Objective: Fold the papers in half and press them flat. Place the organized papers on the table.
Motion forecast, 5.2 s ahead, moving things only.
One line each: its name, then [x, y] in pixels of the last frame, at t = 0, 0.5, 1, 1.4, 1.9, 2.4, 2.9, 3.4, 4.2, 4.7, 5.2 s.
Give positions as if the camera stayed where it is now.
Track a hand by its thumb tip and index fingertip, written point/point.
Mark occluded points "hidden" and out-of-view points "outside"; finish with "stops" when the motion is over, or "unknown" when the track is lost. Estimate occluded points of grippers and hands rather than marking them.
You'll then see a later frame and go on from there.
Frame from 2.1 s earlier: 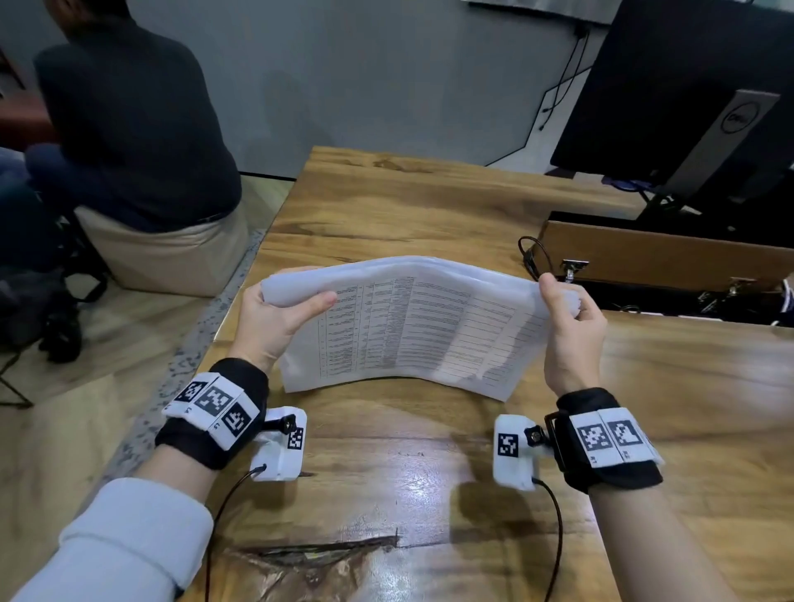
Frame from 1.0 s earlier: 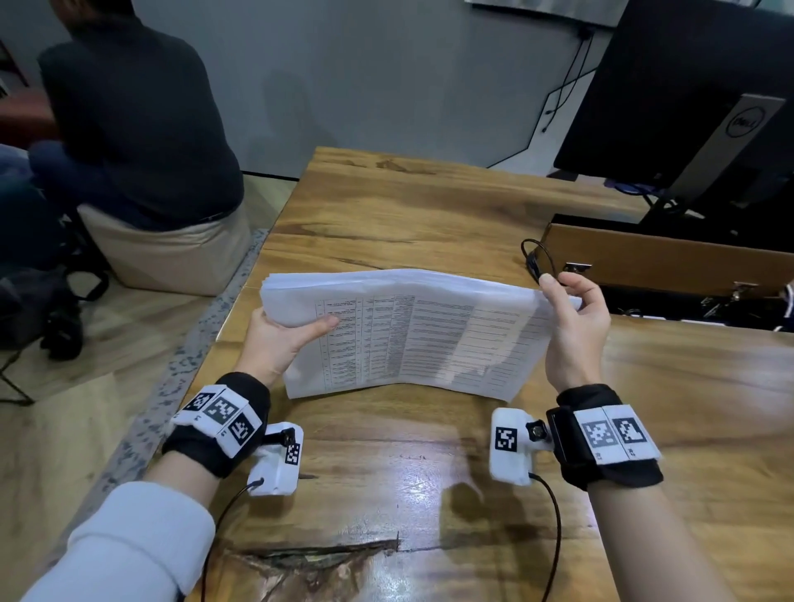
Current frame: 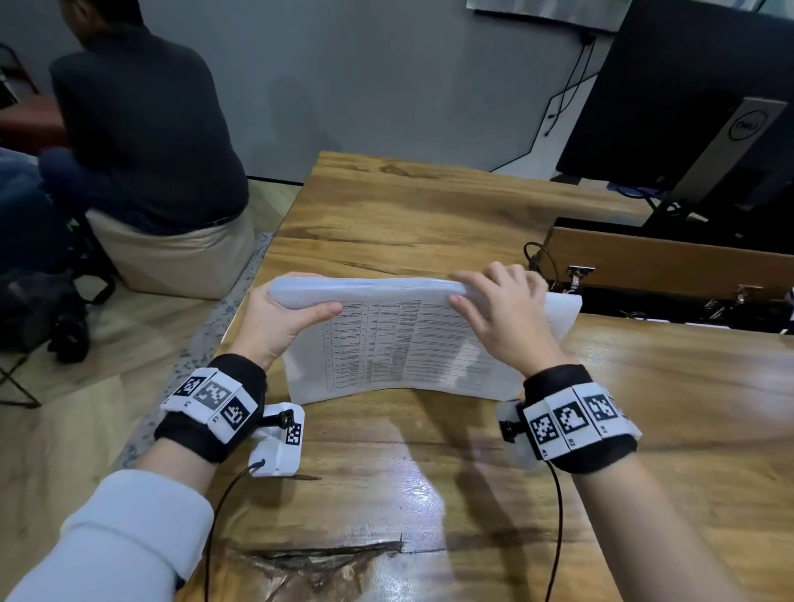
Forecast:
left hand: [340, 311]/[327, 285] [348, 308]/[335, 284] [346, 305]/[338, 293] [346, 282]/[342, 275] [337, 317]/[321, 303] [334, 323]/[325, 300] [330, 339]/[327, 318] [334, 361]/[325, 333] [336, 344]/[327, 322] [339, 356]/[324, 334] [328, 331]/[319, 322]
right hand: [446, 295]/[452, 274] [453, 286]/[442, 278] [412, 297]/[399, 294] [523, 283]/[501, 281] [505, 298]/[490, 294] [505, 344]/[506, 319] [499, 363]/[503, 337] [492, 375]/[499, 347] [477, 378]/[490, 351] [480, 377]/[494, 351] [488, 389]/[492, 363]

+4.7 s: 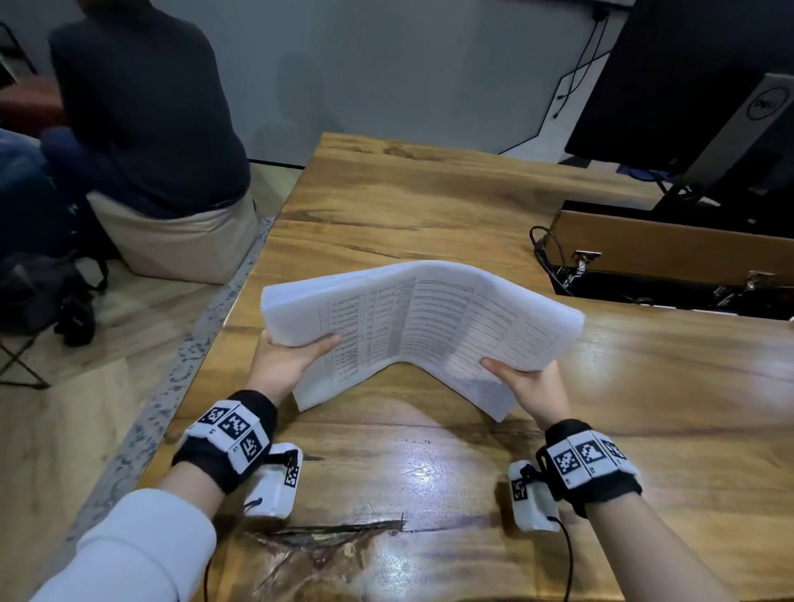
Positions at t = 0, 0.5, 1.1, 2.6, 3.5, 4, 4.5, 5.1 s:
stack of white printed papers: [416, 317] [420, 332] [432, 289] [409, 365] [410, 364] [410, 364] [415, 340] [418, 299]
left hand: [341, 338]/[326, 316] [330, 313]/[321, 305] [411, 305]/[404, 310] [360, 393]/[357, 391] [362, 406]/[360, 380] [351, 413]/[348, 391] [358, 396]/[347, 366] [364, 342]/[371, 335]
right hand: [483, 361]/[498, 335] [491, 373]/[495, 346] [467, 360]/[473, 352] [470, 376]/[464, 379] [486, 401]/[480, 402] [489, 410]/[473, 409] [476, 410]/[481, 393] [469, 365]/[475, 352]

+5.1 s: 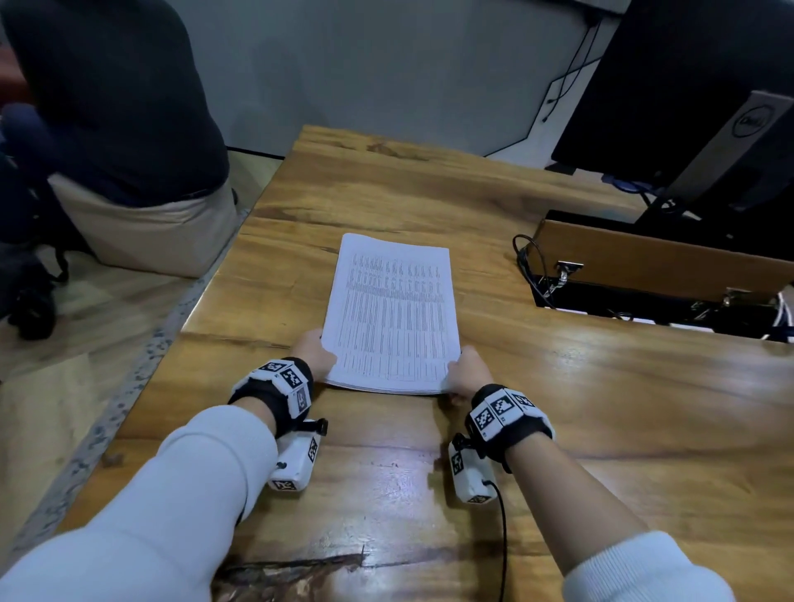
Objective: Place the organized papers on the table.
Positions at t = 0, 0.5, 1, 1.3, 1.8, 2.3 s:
left hand: [333, 354]/[342, 345] [337, 358]/[331, 352] [328, 390]/[324, 377] [328, 385]/[325, 366] [331, 380]/[331, 349] [301, 373]/[304, 352]
right hand: [445, 379]/[451, 365] [450, 362]/[448, 365] [456, 399]/[452, 386] [452, 394]/[450, 383] [460, 391]/[456, 366] [470, 385]/[457, 363]

